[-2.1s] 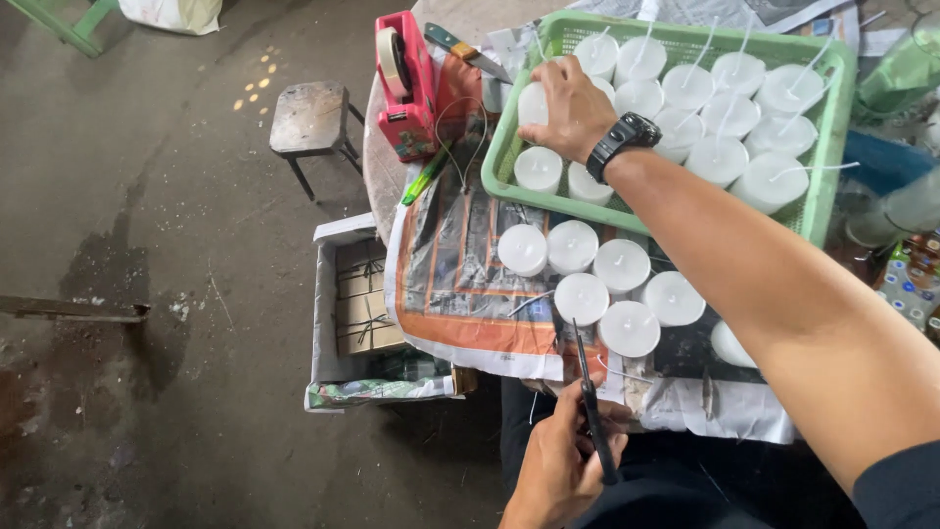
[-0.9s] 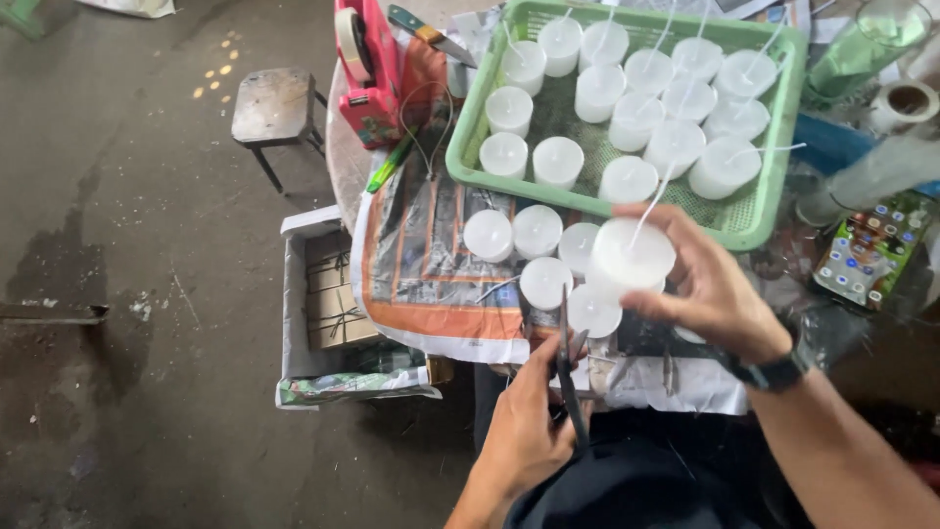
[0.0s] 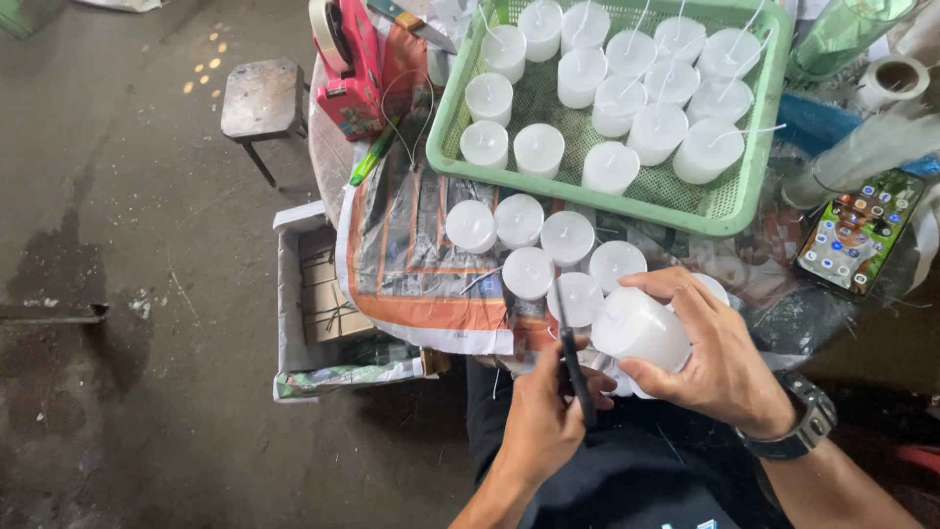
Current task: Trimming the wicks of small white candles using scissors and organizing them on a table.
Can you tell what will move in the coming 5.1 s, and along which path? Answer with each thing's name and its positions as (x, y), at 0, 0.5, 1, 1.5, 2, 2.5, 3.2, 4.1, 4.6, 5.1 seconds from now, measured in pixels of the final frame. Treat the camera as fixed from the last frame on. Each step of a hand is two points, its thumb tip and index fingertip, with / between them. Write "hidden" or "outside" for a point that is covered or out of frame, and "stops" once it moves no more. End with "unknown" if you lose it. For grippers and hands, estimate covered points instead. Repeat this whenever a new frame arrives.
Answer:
black-handled scissors: (570, 353) (519, 363) (475, 342) (503, 343) (587, 357) (539, 343) (464, 344) (497, 342) (608, 365) (625, 388)
small white candle: (640, 331) (549, 71) (535, 113) stops
small white candle: (504, 53) (504, 53) (479, 51) (534, 98) (645, 334) (626, 325) (482, 47) (501, 65) stops
small white candle: (540, 28) (540, 28) (540, 28) (540, 28) (540, 28) (540, 28) hidden outside (668, 371) (710, 336)
left hand: (598, 381)/(591, 344) (550, 394)/(538, 338) (499, 370)/(490, 317) (526, 377)/(512, 314) (600, 400)/(589, 329) (572, 367)/(562, 342) (489, 365)/(480, 323) (526, 367)/(519, 321) (639, 412)/(627, 341) (621, 441)/(626, 361)
right hand: (620, 362)/(634, 287) (541, 103)/(549, 26) (514, 74)/(510, 20) (577, 146)/(584, 69) (625, 370)/(612, 278) (612, 363)/(607, 277) (478, 72)/(497, 21) (549, 48)/outside (677, 413)/(658, 326) (702, 385)/(771, 274)

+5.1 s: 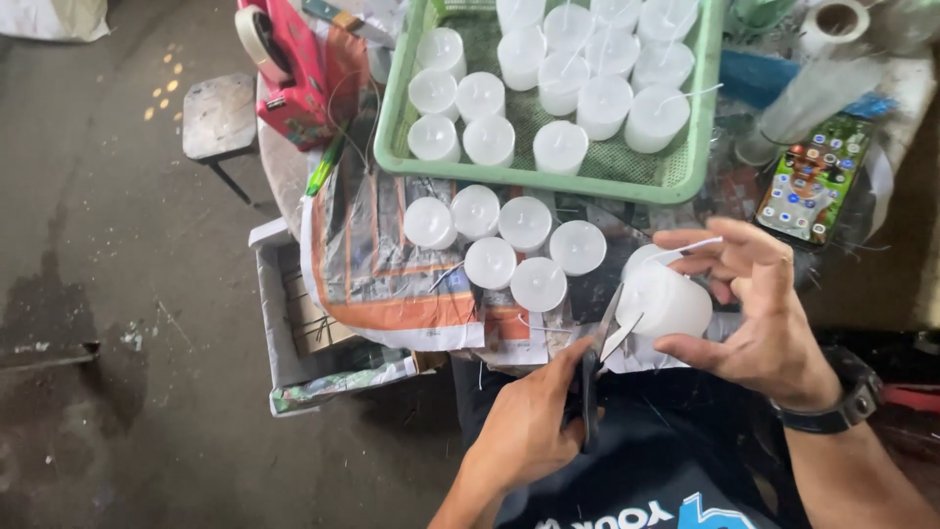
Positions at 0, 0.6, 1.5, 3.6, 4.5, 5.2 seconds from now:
black-handled scissors: (593, 364) (584, 348) (536, 340) (478, 321) (514, 333) (570, 377)
small white candle: (664, 304) (646, 311) (602, 184) (443, 16) stops
small white candle: (520, 10) (520, 10) (520, 10) (525, 16) (572, 344) (637, 347)
left hand: (594, 418)/(592, 338) (590, 401)/(590, 325) (562, 373)/(555, 320) (509, 354)/(495, 303) (558, 371)/(540, 302) (592, 449)/(570, 359)
right hand: (662, 354)/(714, 234) (671, 328)/(625, 281) (591, 214)/(629, 118) (494, 25)/outside (606, 355)/(627, 256) (663, 349)/(609, 300)

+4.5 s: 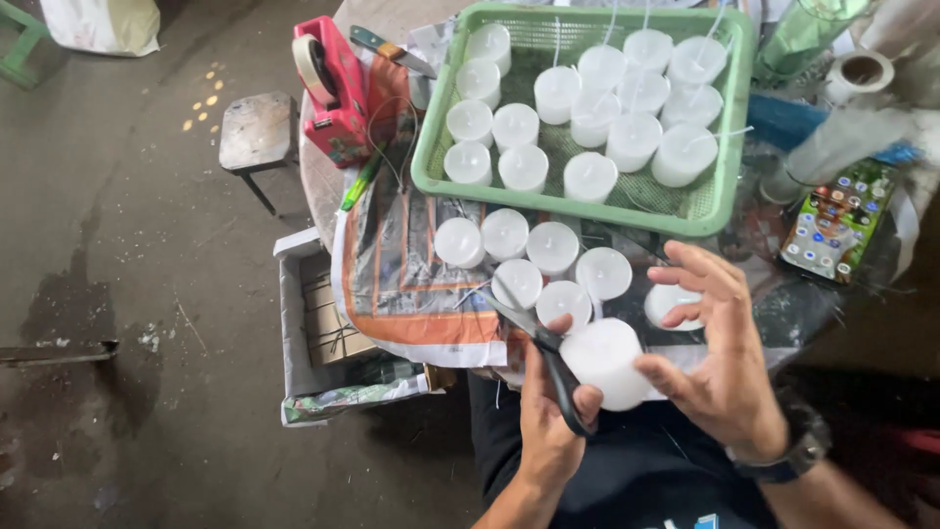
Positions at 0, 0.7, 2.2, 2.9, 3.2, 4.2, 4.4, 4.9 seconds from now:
black-handled scissors: (546, 350) (599, 397) (463, 368) (530, 392) (571, 361) (590, 363) (534, 354) (503, 382)
small white candle: (605, 363) (670, 368) (528, 53) stops
small white candle: (557, 93) (557, 93) (557, 93) (583, 158) (649, 291) (641, 336) (630, 301) (537, 84)
left hand: (591, 389)/(571, 321) (619, 470)/(599, 380) (496, 388)/(484, 351) (559, 428)/(543, 361) (583, 413)/(573, 343) (586, 419)/(587, 357) (566, 387)/(558, 343) (539, 410)/(523, 360)
right hand: (642, 375)/(663, 280) (697, 373)/(641, 323) (523, 50)/(546, 14) (586, 196)/(585, 128) (664, 308)/(626, 232) (651, 346)/(613, 293) (633, 318)/(630, 244) (533, 99)/(536, 47)

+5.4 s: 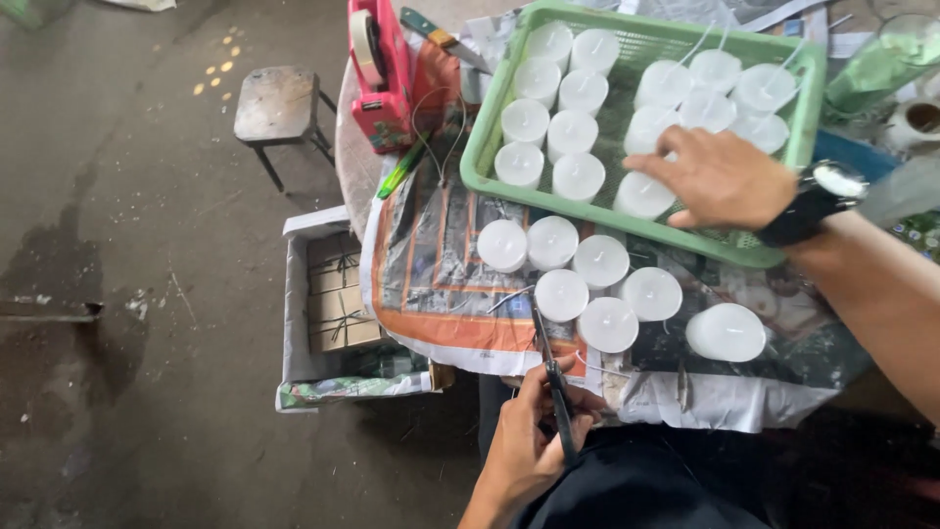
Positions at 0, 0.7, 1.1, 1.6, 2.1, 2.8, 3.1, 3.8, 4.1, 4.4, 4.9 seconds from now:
black-handled scissors: (555, 379) (539, 377) (542, 373) (549, 387) (606, 380) (661, 400) (635, 379) (549, 379) (559, 381) (539, 368) (583, 376)
small white candle: (643, 195) (587, 52) (575, 76) stops
small white candle: (664, 85) (658, 81) (655, 78) (653, 153) (679, 386) (734, 378) (726, 373) (629, 183) stops
small white candle: (651, 129) (651, 129) (651, 129) (651, 129) (651, 129) (651, 129) (651, 129) (651, 129) (646, 130) (662, 217) (668, 376)
left hand: (586, 417)/(577, 362) (576, 414)/(559, 362) (579, 409)/(563, 361) (593, 421)/(572, 368) (656, 411)/(612, 339) (682, 467)/(661, 390) (661, 427)/(655, 386) (591, 415)/(573, 371) (604, 421)/(582, 368) (581, 400)/(561, 345) (639, 407)/(594, 340)
right hand: (674, 223)/(630, 157) (572, 78)/(597, 16) (630, 90)/(681, 47) (673, 202)/(672, 108) (680, 416)/(677, 331) (690, 409)/(724, 324) (688, 392)/(747, 332) (631, 153)/(639, 113) (648, 151)/(655, 97) (686, 248)/(664, 174) (678, 424)/(658, 320)

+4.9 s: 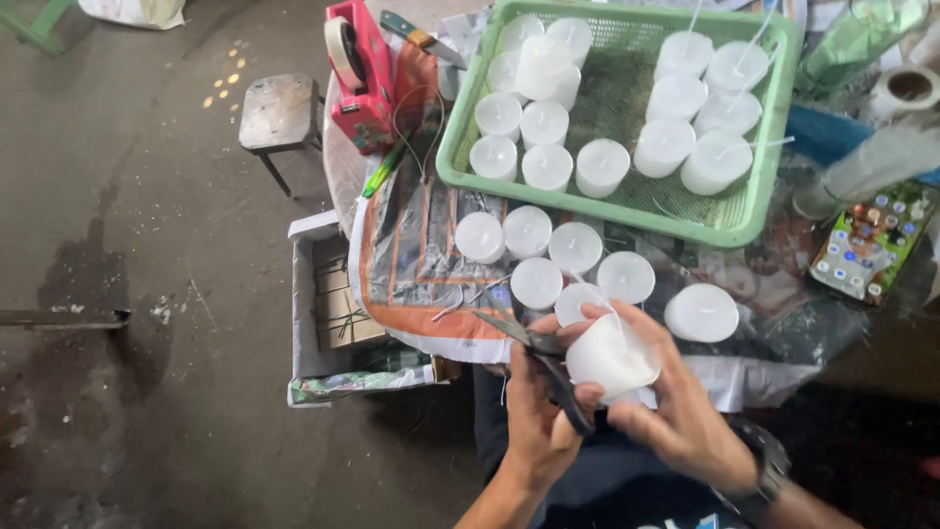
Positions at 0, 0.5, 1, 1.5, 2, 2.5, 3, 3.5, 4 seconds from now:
black-handled scissors: (540, 361) (605, 376) (560, 359) (538, 378) (538, 364) (562, 356) (621, 389) (633, 383) (588, 366)
small white candle: (613, 357) (675, 353) (680, 296) (582, 119) stops
small white candle: (664, 147) (664, 147) (664, 147) (664, 147) (653, 157) (641, 369) (758, 329) (711, 349) (689, 337)
left hand: (591, 389)/(554, 326) (626, 446)/(610, 357) (603, 389)/(585, 349) (583, 414)/(561, 362) (581, 400)/(561, 344) (614, 404)/(586, 334) (632, 448)/(623, 376) (642, 443)/(634, 366) (628, 408)/(615, 365)
right hand: (625, 403)/(612, 304) (676, 394)/(643, 289) (662, 317)/(681, 244) (573, 122)/(584, 75) (666, 192)/(641, 133) (630, 418)/(632, 302) (790, 343)/(733, 277) (687, 384)/(689, 286) (684, 348)/(703, 296)

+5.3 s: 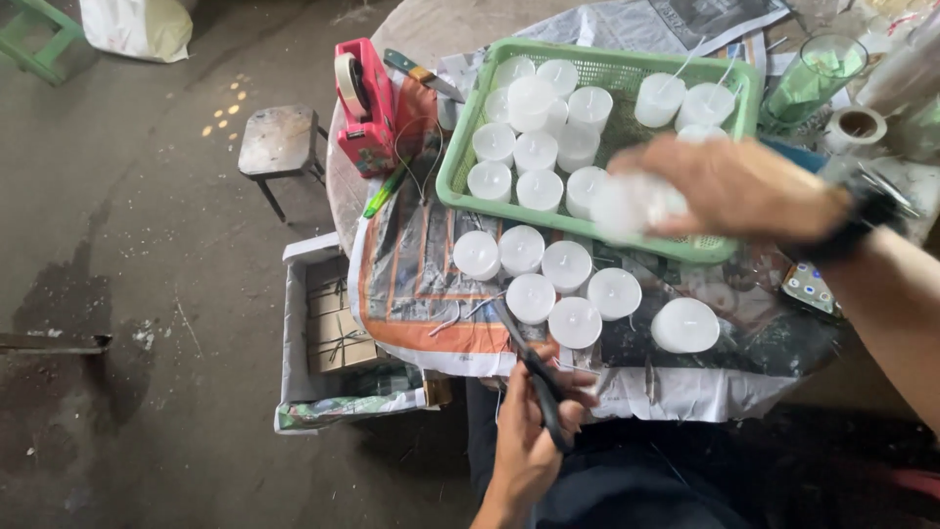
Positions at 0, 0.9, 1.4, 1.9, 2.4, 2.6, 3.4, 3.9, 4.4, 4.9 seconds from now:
black-handled scissors: (532, 367) (605, 404) (630, 392) (576, 388) (532, 378) (526, 368) (526, 389) (634, 404) (635, 396) (609, 391)
small white candle: (634, 207) (689, 355) (682, 362) (680, 198) (623, 165) stops
small white candle: (660, 98) (660, 98) (660, 98) (660, 98) (656, 102) (656, 101) (702, 255) (703, 346) (689, 363) (710, 255)
left hand: (575, 400)/(559, 354) (648, 461)/(616, 386) (640, 447)/(632, 388) (614, 420)/(598, 371) (574, 410)/(557, 367) (568, 401)/(553, 355) (582, 439)/(554, 360) (671, 469)/(647, 401) (663, 457)/(637, 374) (655, 433)/(636, 387)
right hand: (651, 240)/(617, 178) (718, 374)/(662, 294) (675, 377)/(652, 324) (657, 220)/(693, 165) (640, 114)/(666, 79) (634, 114)/(676, 73) (704, 300)/(710, 208) (704, 372)/(675, 311) (672, 401)/(664, 302) (693, 277)/(722, 217)

